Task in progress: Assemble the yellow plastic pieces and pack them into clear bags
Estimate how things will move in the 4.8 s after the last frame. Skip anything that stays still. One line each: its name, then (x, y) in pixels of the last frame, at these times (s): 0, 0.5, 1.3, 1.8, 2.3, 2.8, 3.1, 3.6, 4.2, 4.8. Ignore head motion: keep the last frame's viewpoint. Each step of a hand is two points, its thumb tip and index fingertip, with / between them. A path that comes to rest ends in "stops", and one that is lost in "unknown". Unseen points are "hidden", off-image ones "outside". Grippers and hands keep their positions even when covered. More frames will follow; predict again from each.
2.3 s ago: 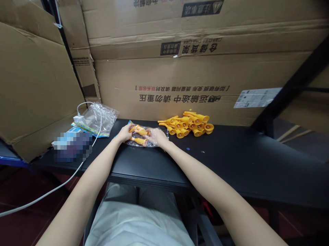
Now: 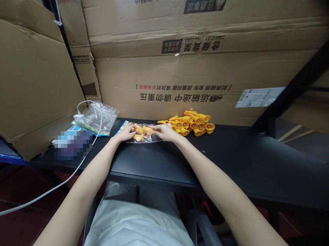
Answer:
yellow plastic horn piece: (151, 131) (151, 132) (151, 134) (147, 138) (146, 137) hidden hidden hidden hidden hidden
left hand: (134, 133)/(136, 130) (135, 133)/(137, 132) (139, 129)/(136, 125) (136, 124)/(138, 126) (134, 125)/(136, 123) (131, 127)/(133, 123) stops
right hand: (151, 132)/(148, 129) (150, 134)/(147, 129) (152, 134)/(152, 132) (152, 133)/(151, 133) (151, 136)/(152, 139) (150, 136)/(149, 135) (149, 145)/(146, 138) (146, 143)/(147, 138) (146, 144)/(146, 138) (157, 126)/(157, 128)

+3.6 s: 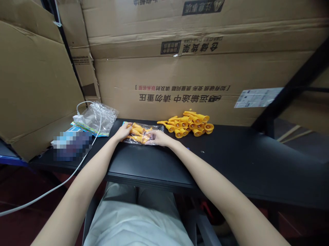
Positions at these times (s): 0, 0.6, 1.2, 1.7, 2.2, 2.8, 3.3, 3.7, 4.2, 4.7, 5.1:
clear plastic bag with colorful header: (142, 134) (142, 135) (139, 132) (137, 129) (137, 129) (137, 130) (139, 132) (140, 132) stops
yellow plastic horn piece: hidden hidden hidden hidden (172, 116) (161, 135) (152, 131) (150, 130) (152, 135) (152, 135) (149, 133)
right hand: (145, 143)/(146, 138) (145, 144)/(145, 138) (157, 127)/(156, 128) (166, 127)/(167, 124) (167, 114)/(170, 106) (160, 137)/(160, 135) (152, 133)/(150, 129) (151, 134)/(149, 129) (151, 133)/(147, 130) (154, 131)/(155, 132) (151, 130)/(153, 131)

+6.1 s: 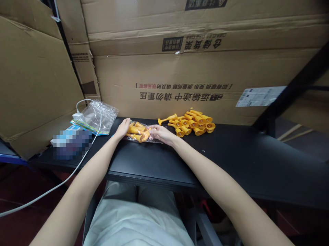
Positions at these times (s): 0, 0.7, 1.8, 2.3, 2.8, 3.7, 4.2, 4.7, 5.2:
clear plastic bag with colorful header: (139, 133) (137, 131) (143, 141) (142, 141) (141, 143) (143, 147) (143, 146) (144, 146) (149, 150)
left hand: (129, 118)/(131, 119) (126, 127)/(130, 120) (132, 123)/(133, 124) (134, 124)/(133, 123) (131, 124)/(129, 126) (132, 129)/(132, 129) (128, 130)/(132, 132) (130, 127)/(134, 131) (135, 128)/(139, 132)
right hand: (148, 132)/(147, 129) (150, 126)/(151, 132) (161, 128)/(161, 130) (158, 126)/(159, 127) (157, 127)/(158, 127) (156, 131)/(157, 129) (160, 132)/(158, 134) (154, 129)/(161, 135) (155, 121)/(158, 120)

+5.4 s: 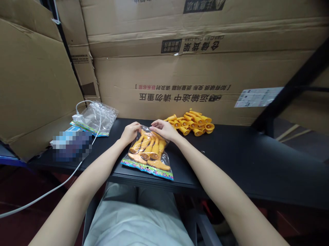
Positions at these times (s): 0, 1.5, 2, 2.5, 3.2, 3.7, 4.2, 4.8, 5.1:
clear plastic bag with colorful header: (149, 152) (152, 129) (240, 117) hidden hidden (230, 129) (233, 130) stops
clear plastic bag with colorful header: (97, 119) (97, 119) (97, 119) (97, 119) (97, 119) (97, 119) (101, 118) (115, 109) (133, 114)
left hand: (135, 129)/(139, 133) (123, 125)/(128, 126) (124, 126)/(129, 127) (125, 127)/(129, 128) (126, 127)/(131, 129) (124, 126)/(128, 126) (119, 128)/(113, 127) (120, 126)/(125, 116) (126, 130)/(135, 129)
right hand: (149, 129)/(151, 127) (159, 120)/(159, 120) (244, 122)/(252, 120) unknown

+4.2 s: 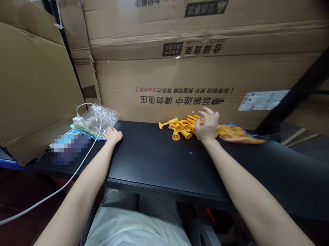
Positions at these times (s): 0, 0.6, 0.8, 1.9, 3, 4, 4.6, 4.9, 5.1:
clear plastic bag with colorful header: (101, 121) (115, 112) (133, 117) (134, 127) (131, 127) (129, 126) stops
yellow plastic horn piece with T-shaped end: (168, 123) (168, 123) (168, 123) (168, 123) (166, 123) (163, 124) (163, 124) (165, 125) (165, 129)
left hand: (119, 131)/(114, 130) (120, 128)/(125, 119) (127, 132)/(136, 132) (129, 134)/(133, 132) (127, 134)/(128, 134) (127, 134)/(126, 133) (132, 135)/(125, 132) (131, 135)/(127, 130) (132, 135)/(128, 130)
right hand: (198, 119)/(197, 112) (167, 135)/(162, 132) (166, 135)/(162, 133) (168, 133)/(167, 130) (169, 126)/(167, 125) (170, 127)/(169, 126) (166, 125)/(162, 120) (166, 125)/(163, 125) (167, 125)/(164, 125)

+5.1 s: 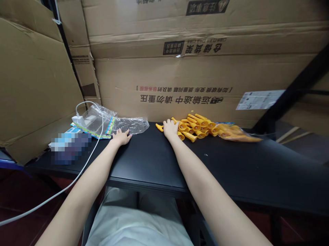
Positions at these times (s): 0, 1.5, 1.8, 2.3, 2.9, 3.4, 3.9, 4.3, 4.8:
clear plastic bag with colorful header: (129, 126) (130, 126) (129, 126) (132, 127) (142, 126) (146, 131) (146, 131) (152, 133) (153, 135)
yellow plastic horn piece with T-shaped end: (165, 128) (158, 139) (158, 139) (166, 123) (156, 130) (147, 134) (144, 132) (145, 131) (143, 133)
left hand: (132, 134)/(128, 129) (135, 129)/(131, 130) (142, 125)/(135, 127) (148, 134)/(145, 132) (156, 135)/(152, 137) (129, 129)/(128, 128) (126, 132)/(125, 131) (131, 132)/(133, 133) (131, 131)/(133, 133)
right hand: (167, 124)/(164, 124) (163, 142)/(163, 138) (169, 143)/(168, 140) (172, 127)/(173, 126) (158, 133)/(157, 131) (152, 138)/(153, 131) (149, 139)/(150, 136) stops

